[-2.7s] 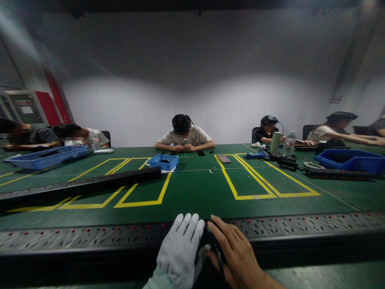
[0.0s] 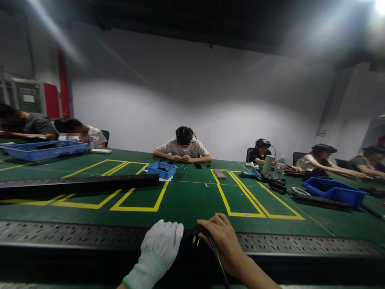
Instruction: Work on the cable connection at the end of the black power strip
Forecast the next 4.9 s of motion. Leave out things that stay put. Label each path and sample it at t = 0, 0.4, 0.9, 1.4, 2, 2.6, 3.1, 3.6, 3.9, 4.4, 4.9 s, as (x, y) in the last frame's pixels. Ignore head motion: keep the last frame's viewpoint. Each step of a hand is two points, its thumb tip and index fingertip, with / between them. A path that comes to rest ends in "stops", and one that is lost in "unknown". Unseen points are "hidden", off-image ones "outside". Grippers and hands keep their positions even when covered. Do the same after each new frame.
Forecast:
black power plug with cable: (198, 231) (191, 231) (190, 243) (194, 237) (194, 237) (214, 245) stops
left hand: (168, 236)/(180, 225) (170, 234)/(179, 226) (171, 235)/(181, 226) (183, 231)/(185, 223) (204, 257)/(210, 241) (204, 257)/(209, 240) (204, 259)/(209, 239) (202, 260)/(208, 240) (202, 260)/(208, 240) (201, 259)/(208, 240) (203, 257)/(209, 239)
right hand: (201, 230)/(196, 221) (195, 235)/(186, 226) (200, 263)/(190, 232) (197, 267)/(203, 230) (226, 264)/(219, 228) (223, 264)/(215, 235) (223, 265)/(212, 240) stops

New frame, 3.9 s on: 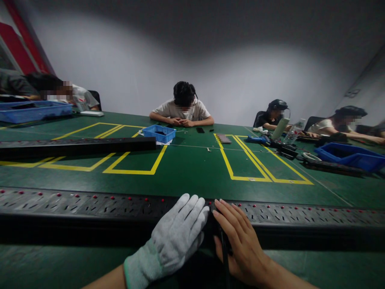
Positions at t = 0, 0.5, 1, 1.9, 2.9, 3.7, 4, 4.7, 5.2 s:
left hand: (200, 228)/(209, 211) (200, 228)/(208, 210) (201, 227)/(209, 209) (203, 223)/(210, 208) (202, 223)/(201, 200) stops
right hand: (224, 233)/(213, 213) (224, 234)/(212, 213) (225, 233)/(213, 213) (232, 232)/(215, 213) (234, 229)/(219, 210) (233, 233)/(219, 212) (233, 233)/(219, 211) (231, 234)/(219, 211) (226, 236)/(219, 211)

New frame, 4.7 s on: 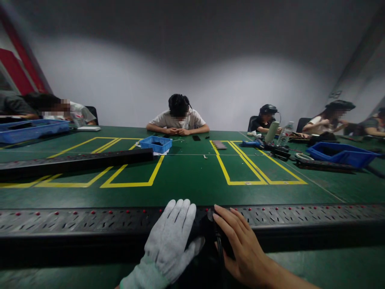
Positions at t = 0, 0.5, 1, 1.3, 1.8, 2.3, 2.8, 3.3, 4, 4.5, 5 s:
left hand: (197, 232)/(196, 207) (201, 239)/(195, 208) (206, 245)/(197, 209) (205, 247)/(197, 211) (205, 244)/(199, 211) (205, 244)/(199, 211) (204, 244)/(199, 211) (206, 244)/(199, 210) (205, 243)/(198, 210) (197, 233)/(199, 210) (197, 233)/(199, 211)
right hand: (227, 238)/(213, 216) (222, 241)/(213, 216) (210, 256)/(214, 216) (209, 261)/(205, 237) (209, 253)/(205, 238) (209, 260)/(206, 237) (211, 255)/(206, 236) (211, 256)/(207, 238) (210, 254)/(206, 237) (218, 242)/(205, 235) (219, 244)/(205, 236)

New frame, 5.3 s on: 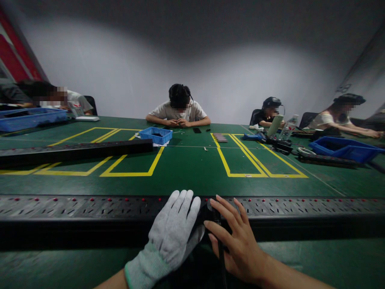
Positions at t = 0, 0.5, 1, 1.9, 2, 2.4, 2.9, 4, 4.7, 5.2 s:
left hand: (197, 222)/(199, 200) (197, 223)/(199, 201) (205, 232)/(199, 200) (206, 234)/(199, 201) (205, 235)/(199, 200) (205, 234)/(199, 200) (205, 234)/(199, 200) (205, 237)/(199, 200) (206, 239)/(198, 201) (207, 241)/(199, 200)
right hand: (219, 232)/(205, 223) (223, 230)/(210, 212) stops

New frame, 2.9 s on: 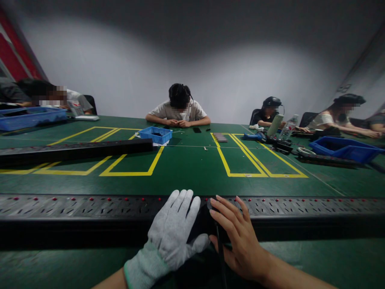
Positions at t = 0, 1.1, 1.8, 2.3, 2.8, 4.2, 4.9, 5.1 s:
black power plug with cable: (212, 206) (212, 207) (212, 207) (212, 207) (212, 203) (192, 209) (192, 205) (193, 205)
left hand: (205, 234)/(198, 199) (205, 236)/(199, 200) (205, 239)/(198, 200) (207, 241)/(199, 200) (205, 235)/(197, 201) (176, 201)/(176, 195) (180, 210)/(185, 195) (187, 217)/(190, 196)
right hand: (219, 231)/(210, 213) (217, 230)/(210, 213) (216, 231)/(209, 214) (215, 232)/(209, 213) (219, 203)/(217, 195) (202, 228)/(189, 212) (189, 240)/(192, 233) (198, 236)/(194, 234)

